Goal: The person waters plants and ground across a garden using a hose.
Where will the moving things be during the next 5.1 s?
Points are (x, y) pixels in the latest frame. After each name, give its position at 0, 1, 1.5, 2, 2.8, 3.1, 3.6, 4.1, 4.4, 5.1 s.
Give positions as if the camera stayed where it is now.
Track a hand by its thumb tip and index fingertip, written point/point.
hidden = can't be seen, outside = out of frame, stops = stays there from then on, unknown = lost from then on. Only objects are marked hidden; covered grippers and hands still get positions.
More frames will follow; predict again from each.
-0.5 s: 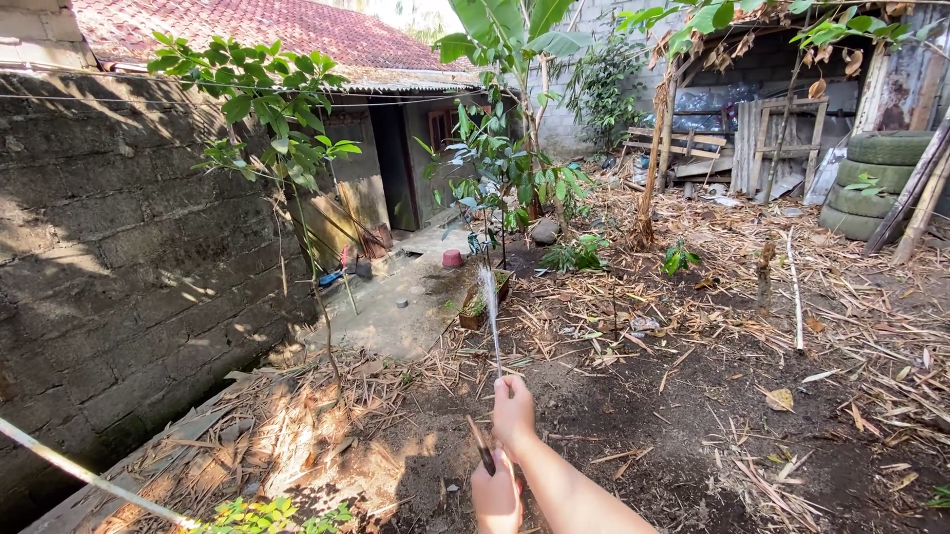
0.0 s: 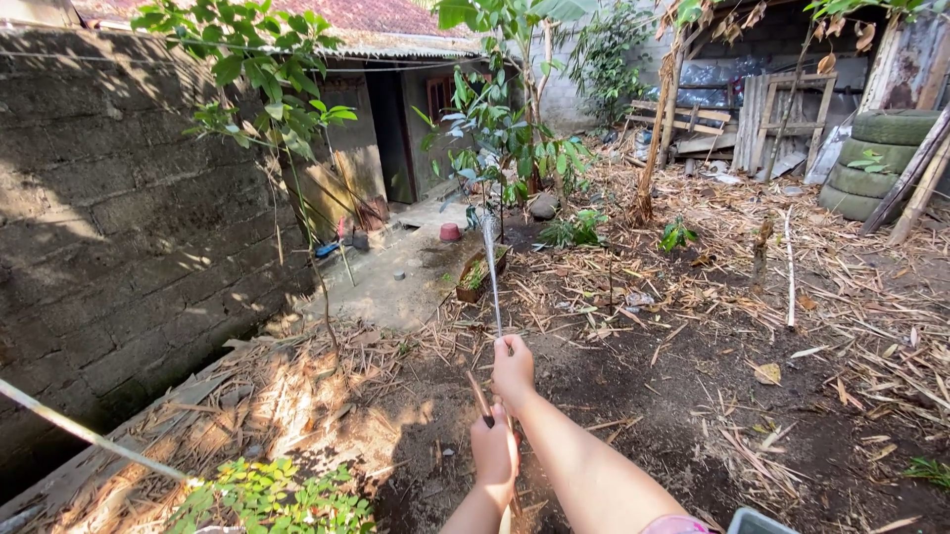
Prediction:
garden hose: (505, 415) (506, 398) (501, 405) (505, 388) (506, 389) (506, 387) (503, 390) (507, 386) (521, 379) (536, 367)
thin dark brown stick: (481, 402) (483, 383) (481, 399) (483, 377) (482, 381) (482, 380) (479, 383) (481, 379) (494, 373) (511, 362)
left hand: (497, 403)/(511, 423) (498, 385)/(511, 400) (497, 394)/(511, 409) (499, 382)/(514, 388) (498, 386)/(512, 388) (499, 383)/(513, 395) (496, 386)/(511, 397) (498, 381)/(511, 394) (511, 373)/(524, 378) (527, 363)/(539, 372)
right hand: (499, 341)/(494, 347) (504, 324)/(501, 332) (498, 337)/(496, 341) (506, 319)/(502, 325) (505, 320)/(501, 327) (507, 319)/(502, 327) (501, 323)/(497, 329) (506, 319)/(502, 326) (518, 312)/(514, 321) (533, 301)/(529, 308)

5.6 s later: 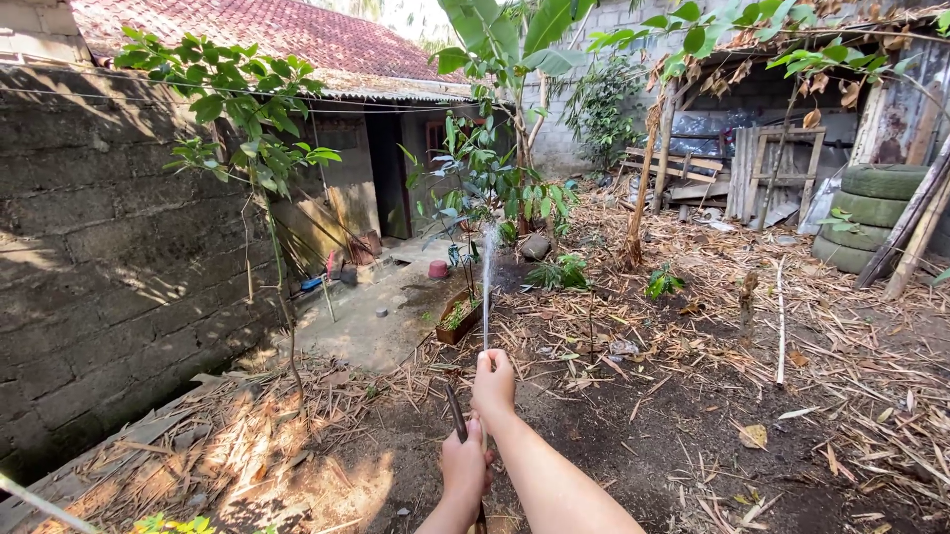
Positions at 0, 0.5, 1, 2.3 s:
garden hose: (482, 430) (475, 435) (462, 471) (457, 461)
thin dark brown stick: (457, 417) (452, 425) (437, 461) (436, 454)
left hand: (473, 420)/(485, 426) (467, 427)/(480, 437) (454, 462)/(465, 479) (452, 458)/(467, 465)
right hand: (482, 353)/(478, 360) (475, 360)/(472, 368) (458, 393)/(455, 400) (455, 390)/(453, 398)

